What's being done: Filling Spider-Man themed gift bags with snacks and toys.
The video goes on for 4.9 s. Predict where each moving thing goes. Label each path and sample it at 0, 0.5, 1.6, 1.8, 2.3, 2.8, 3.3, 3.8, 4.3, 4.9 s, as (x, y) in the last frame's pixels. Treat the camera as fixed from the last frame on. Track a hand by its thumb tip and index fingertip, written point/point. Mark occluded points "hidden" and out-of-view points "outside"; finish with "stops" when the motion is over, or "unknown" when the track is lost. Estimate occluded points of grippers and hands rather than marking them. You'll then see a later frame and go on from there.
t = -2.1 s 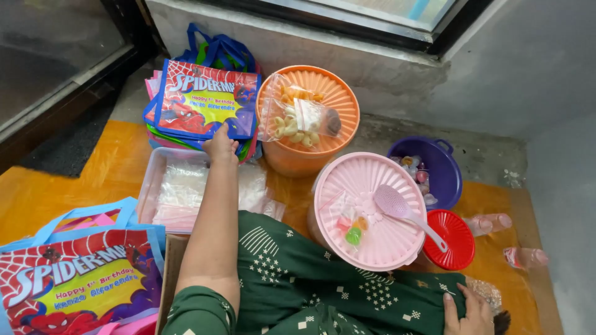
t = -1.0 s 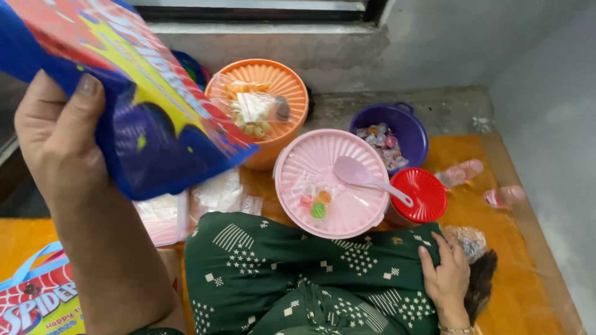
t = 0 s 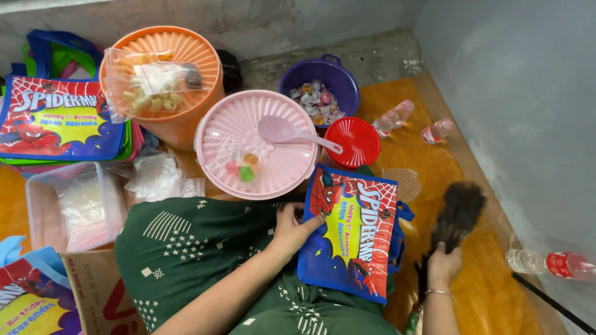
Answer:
blue Spider-Man gift bag: (349, 233) (355, 240) (443, 240) (364, 207) (355, 217) (348, 224) (364, 231) (360, 237) (383, 267) (361, 232)
dark feather duster: (451, 234) (368, 234) (551, 174) (553, 223) (427, 221) (365, 212) (335, 243) (419, 216) (415, 205) (343, 234)
left hand: (323, 216)/(307, 208) (330, 238)/(333, 224) (404, 277)/(431, 285) (343, 253)/(359, 252) (344, 260)/(352, 256) (340, 262)/(351, 258) (337, 280)/(345, 281) (354, 291)/(361, 264) (362, 251)/(349, 262) (322, 207)/(333, 210)
right hand: (442, 243)/(449, 248) (396, 255)/(383, 233) (533, 241)/(532, 258) (547, 250)/(544, 261) (439, 231)/(441, 224) (395, 234)/(386, 215) (377, 265)/(366, 245) (431, 243)/(434, 237) (430, 236)/(434, 229) (370, 271)/(369, 243)

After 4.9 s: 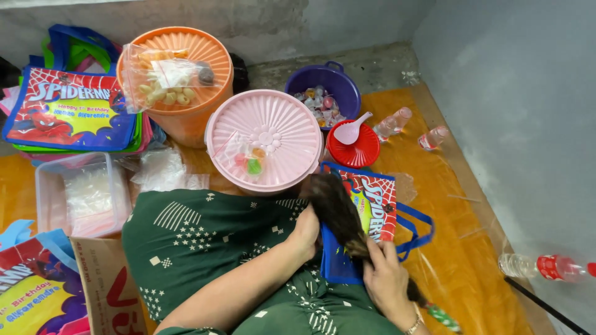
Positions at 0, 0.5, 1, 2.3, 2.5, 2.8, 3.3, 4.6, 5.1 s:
blue Spider-Man gift bag: (361, 221) (357, 224) (355, 228) (350, 229) (351, 230) (354, 229) (360, 230) (312, 229) (221, 264)
dark feather duster: (345, 223) (402, 212) (382, 206) (384, 223) (403, 218) (392, 208) stops
left hand: (325, 197)/(335, 202) (341, 224)/(336, 206) (334, 214)/(338, 214) (327, 214)/(331, 213) (332, 220)/(337, 215) (333, 222)/(330, 215) (331, 224)/(321, 205) (227, 226)/(240, 222) (126, 247)/(145, 239)
right hand: (369, 263)/(368, 236) (408, 238)/(408, 230) (398, 241)/(401, 222) (403, 258)/(405, 239) (407, 244)/(411, 234) (393, 231)/(386, 233) (399, 235)/(401, 232) (264, 303)/(258, 261) outside/(206, 327)

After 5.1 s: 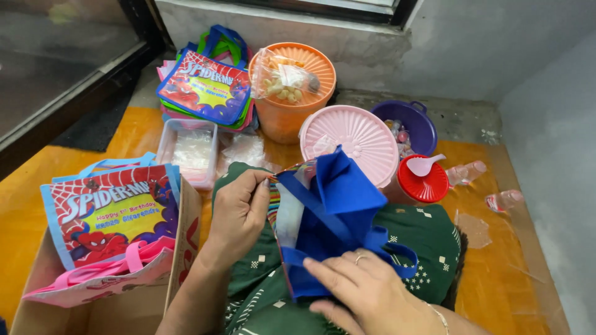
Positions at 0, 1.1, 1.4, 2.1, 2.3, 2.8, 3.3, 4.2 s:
blue Spider-Man gift bag: (328, 219) (308, 234) (296, 240) (311, 241) (306, 247) (299, 238) (257, 151) (267, 183)
left hand: (264, 183)/(276, 183) (267, 221)/(267, 197) (265, 221)/(266, 192) (304, 234)/(294, 193) (284, 238)/(282, 208) (275, 231)/(263, 231) (223, 170)/(226, 166) (216, 167)/(217, 160)
right hand: (309, 304)/(306, 261) (291, 190)/(283, 128) (294, 204)/(299, 195) (273, 209)/(250, 208) (294, 211)/(305, 214) (306, 201)/(297, 202) (245, 238)/(240, 179) (320, 190)/(309, 195)

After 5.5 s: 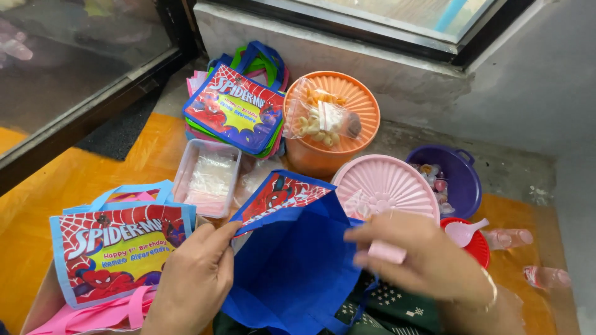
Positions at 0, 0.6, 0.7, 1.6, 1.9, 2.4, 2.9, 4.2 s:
blue Spider-Man gift bag: (293, 256) (295, 253) (293, 250) (301, 268) (303, 268) (307, 261) (307, 251) (307, 271)
clear packet with brown cookie: (339, 120) (330, 113) (343, 107) (297, 249) (314, 243) stops
clear packet of pale curled snacks: (315, 129) (315, 129) (315, 129) (315, 129) (315, 129) (315, 129) (308, 118) (284, 270)
left hand: (229, 243)/(240, 222) (236, 252)/(246, 227) (233, 246)/(244, 225) (249, 234)/(265, 219) (252, 238)/(268, 225) (256, 241)/(265, 221) (263, 241)/(271, 230) (256, 252)/(275, 232)
right hand: (357, 264)/(346, 239) (340, 122)/(343, 127) (342, 104)/(341, 108) (300, 250)/(291, 255) (337, 230)/(340, 236) (350, 151)/(350, 153) (313, 129)/(317, 113) (305, 282)/(291, 285)

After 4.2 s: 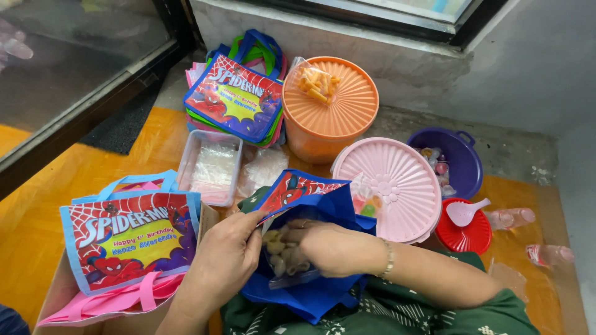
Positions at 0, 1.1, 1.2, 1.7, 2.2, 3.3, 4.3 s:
blue Spider-Man gift bag: (307, 247) (298, 227) (301, 231) (307, 252) (296, 241) (299, 224) (298, 228)
clear packet of orange snack sticks: (316, 83) (338, 64) (354, 82) (357, 237) (293, 234) (285, 202) (285, 202)
small packet of colorful gummies: (366, 202) (366, 202) (366, 202) (366, 202) (366, 202) (366, 202) (400, 186)
left hand: (257, 230)/(275, 211) (245, 217)/(261, 204) (247, 217)/(261, 206) (263, 233)/(280, 223) (250, 204)/(263, 197) (249, 208)/(253, 196) (244, 215)/(254, 201)
right hand: (307, 260)/(292, 264) (339, 68)/(342, 63) (356, 80)/(350, 68) (375, 220)/(327, 212) (298, 231)/(287, 225) (366, 179)/(369, 165) (403, 194)/(405, 166)

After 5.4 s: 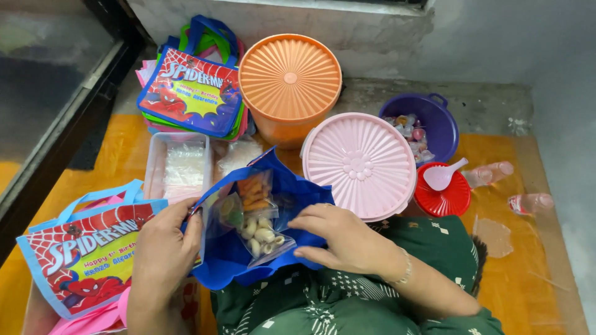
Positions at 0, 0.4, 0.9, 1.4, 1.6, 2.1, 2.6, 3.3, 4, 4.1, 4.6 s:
blue Spider-Man gift bag: (256, 223) (260, 231) (256, 228) (261, 226) (265, 223) (260, 228) (266, 225) (275, 240) (266, 246) stops
sealed clear water cup: (478, 177) (478, 177) (478, 177) (478, 177) (478, 177) (473, 182) (562, 237) (245, 270) (228, 286) (226, 288) (214, 300)
left hand: (195, 214)/(202, 199) (190, 225)/(192, 213) (202, 220)/(193, 207) (212, 219)/(205, 209) (214, 218)/(207, 210) (211, 224)/(204, 216) (219, 220)/(216, 215) (220, 230)/(228, 221) (217, 246)/(226, 233) (219, 248)/(226, 237) (222, 252)/(221, 241)
right hand: (294, 253)/(288, 228) (492, 213)/(498, 206) (514, 237)/(541, 246) (466, 225)/(471, 221) (490, 206)/(502, 208) (474, 178)/(487, 180) (582, 253)/(573, 246) (270, 281)/(248, 258) (249, 286)/(232, 251) (289, 276)/(274, 250) (307, 255)/(308, 255)

